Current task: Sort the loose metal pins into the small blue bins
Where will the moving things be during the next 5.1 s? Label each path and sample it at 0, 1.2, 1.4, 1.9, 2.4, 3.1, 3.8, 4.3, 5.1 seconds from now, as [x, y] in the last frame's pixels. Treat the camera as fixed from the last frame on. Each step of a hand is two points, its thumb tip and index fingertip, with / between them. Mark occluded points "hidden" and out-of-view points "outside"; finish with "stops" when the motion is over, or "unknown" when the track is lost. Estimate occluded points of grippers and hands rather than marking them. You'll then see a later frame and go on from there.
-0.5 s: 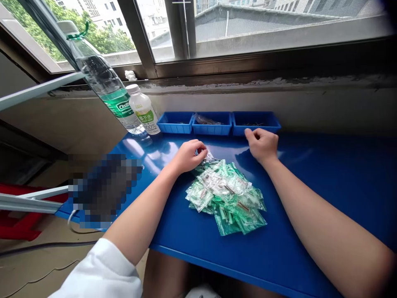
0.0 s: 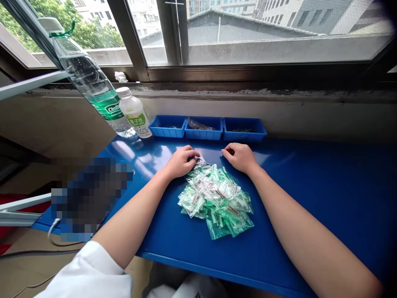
thin metal pin: hidden hidden [210, 161] [207, 160] [204, 160] [251, 127] hidden hidden hidden
left hand: [195, 159]/[201, 158] [199, 160]/[202, 158] [199, 161]/[202, 158] [203, 161]/[204, 158] [201, 158]/[200, 160] [200, 158]/[196, 164] [199, 158]/[196, 164] [199, 158]/[198, 159] [174, 159]/[171, 157]
right hand: [223, 151]/[225, 155] [209, 153]/[207, 152] [206, 154]/[209, 154] [205, 159]/[207, 163] [206, 161]/[205, 164] [246, 131]/[248, 133] [248, 129]/[247, 136] [242, 130]/[244, 138] [216, 151]/[216, 153]

